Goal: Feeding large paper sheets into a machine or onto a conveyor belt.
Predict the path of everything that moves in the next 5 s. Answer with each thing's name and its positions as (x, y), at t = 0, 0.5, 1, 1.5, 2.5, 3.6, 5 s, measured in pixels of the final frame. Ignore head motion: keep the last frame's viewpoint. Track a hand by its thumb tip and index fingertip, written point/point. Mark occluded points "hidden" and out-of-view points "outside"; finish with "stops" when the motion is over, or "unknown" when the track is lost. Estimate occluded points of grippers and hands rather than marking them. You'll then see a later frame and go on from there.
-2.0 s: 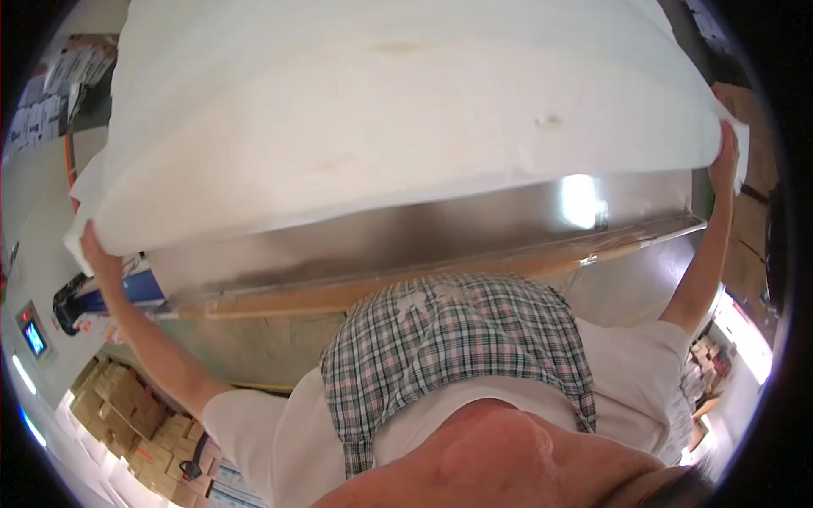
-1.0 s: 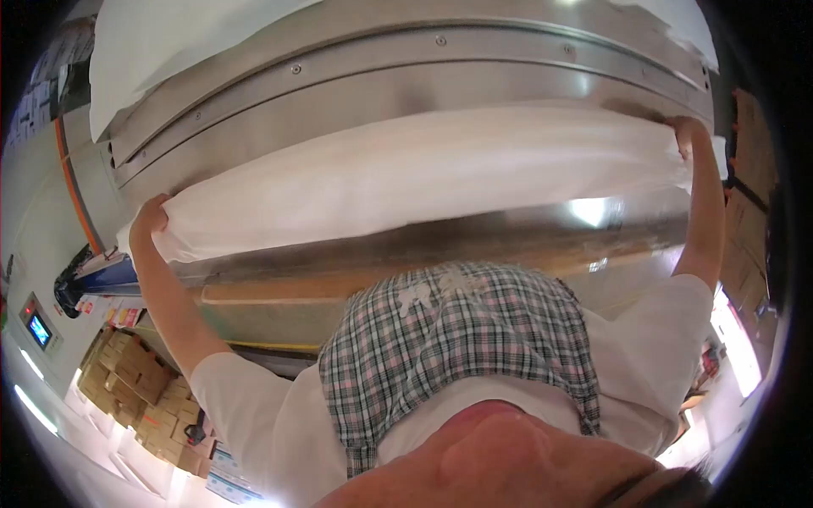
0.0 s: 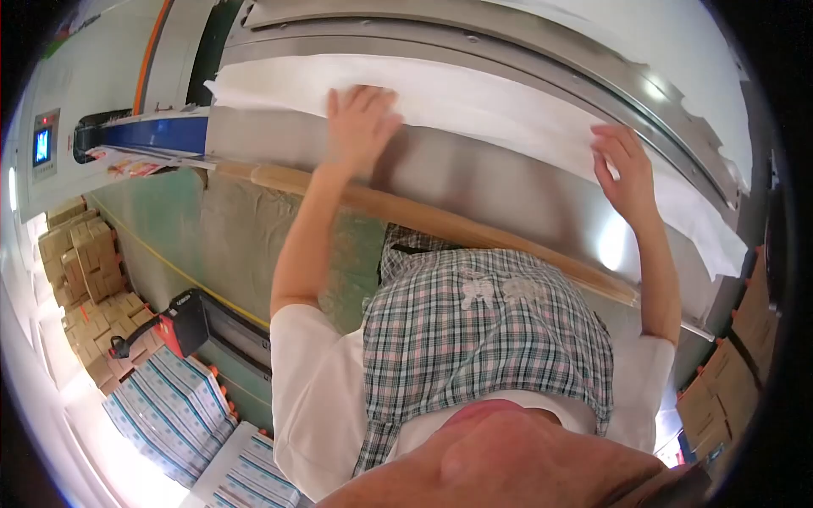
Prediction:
long white stack of folded tissue paper: (489, 108) (372, 90) (308, 89) (333, 85) (455, 122) (616, 155) (471, 148)
left hand: (397, 120)/(393, 98) (228, 101)/(215, 101) (219, 95)/(209, 83) (241, 82)/(239, 68) (218, 100)/(216, 104) (322, 86)/(309, 82) (553, 185)/(552, 156)
right hand: (602, 155)/(599, 146) (423, 98)/(403, 74) (293, 73)/(291, 69) (309, 94)/(304, 89) (501, 137)/(500, 116) (723, 230)/(727, 236) (607, 195)/(610, 184)

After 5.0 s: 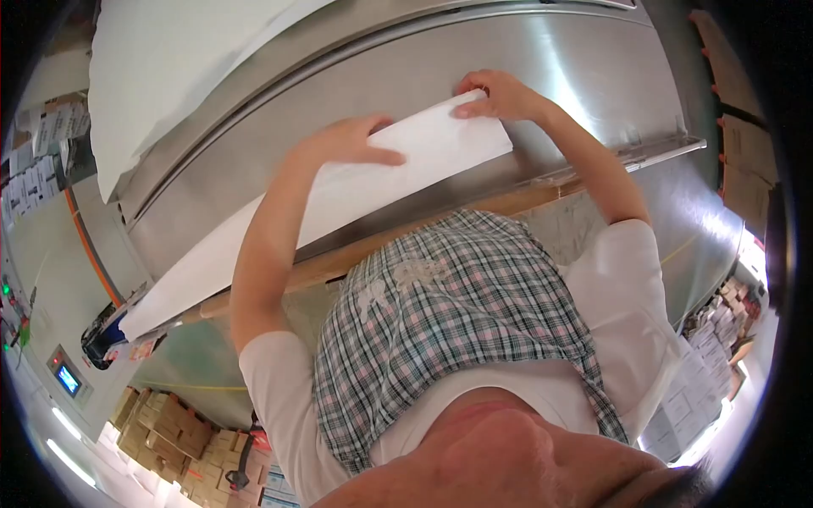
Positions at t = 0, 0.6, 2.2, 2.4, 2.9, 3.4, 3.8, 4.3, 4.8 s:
long white stack of folded tissue paper: (273, 229) (266, 227) (53, 322) stops
left hand: (393, 160)/(385, 125) (454, 124)/(464, 96) (443, 115)/(423, 92) unknown
right hand: (459, 115)/(463, 94) (481, 112)/(476, 105) (638, 60)/(641, 53) (691, 63)/(696, 60) unknown

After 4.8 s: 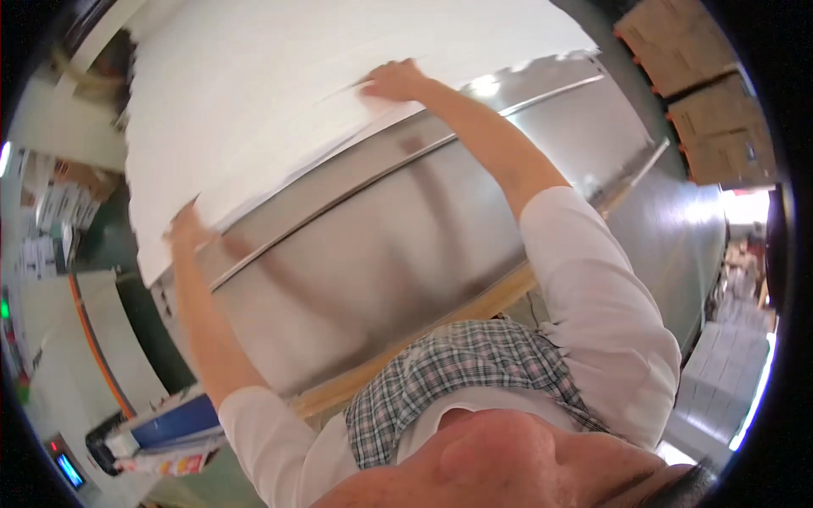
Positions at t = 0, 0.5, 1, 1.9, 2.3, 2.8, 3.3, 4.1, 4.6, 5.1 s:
long white stack of folded tissue paper: (324, 133) (392, 95) (406, 92) (463, 241) (473, 257) (442, 214) (423, 198) (335, 258) (324, 264) (324, 269)
left hand: (212, 242)/(186, 200) (196, 260)/(174, 224) (181, 258)/(168, 239) (229, 384)/(211, 365) (245, 397)/(230, 375) (232, 339)/(238, 320) (403, 263)/(397, 248) (182, 349)/(170, 342) (227, 349)/(219, 338) (232, 348)/(225, 341)
right hand: (365, 91)/(368, 81) (545, 65)/(513, 36) (546, 45)/(536, 31) (629, 122)/(618, 101) (625, 143)/(613, 123) (609, 95)/(595, 96) (441, 122)/(437, 131) (339, 267)/(331, 263) (349, 280)/(339, 281) (358, 274)/(344, 274)

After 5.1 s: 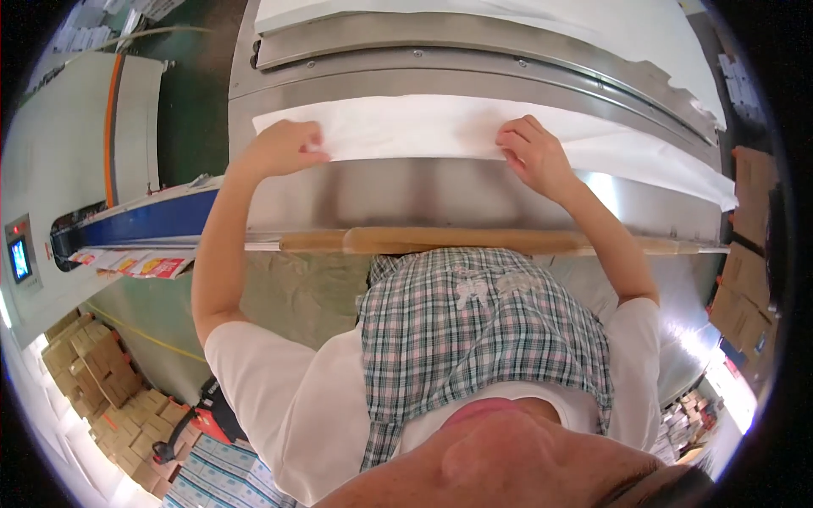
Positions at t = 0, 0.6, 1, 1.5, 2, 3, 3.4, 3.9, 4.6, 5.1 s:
long white stack of folded tissue paper: (495, 128) (566, 150) (539, 142) (595, 143) (516, 136) (477, 221) (461, 209) (481, 194) (245, 221) (82, 182)
left hand: (321, 151)/(315, 140) (403, 105)/(388, 113) (294, 142)/(284, 147) (340, 133)/(320, 135) (373, 129)/(348, 130) (351, 188)/(330, 168) (367, 179)/(341, 163) (377, 179)/(347, 160) (422, 211)/(398, 186) (265, 116)/(260, 109)
right hand: (512, 154)/(507, 145) (589, 152)/(590, 137) (612, 160)/(610, 132) (700, 159)/(703, 145) (717, 164)/(717, 165) (641, 206)/(630, 179) (611, 216)/(579, 180) (638, 206)/(625, 189) (438, 181)/(437, 172) (523, 82)/(520, 82)

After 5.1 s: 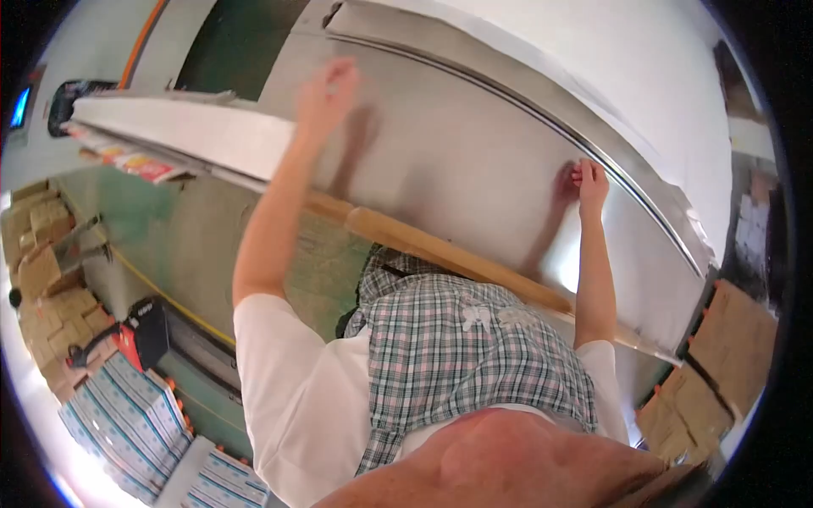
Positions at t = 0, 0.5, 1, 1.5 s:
left hand: (355, 77)/(350, 66) (358, 4)/(349, 15) (350, 30)/(341, 36) (350, 3)/(347, 2)
right hand: (584, 161)/(580, 159) (577, 99)/(570, 91) (572, 138)/(560, 140) (570, 137)/(560, 147)

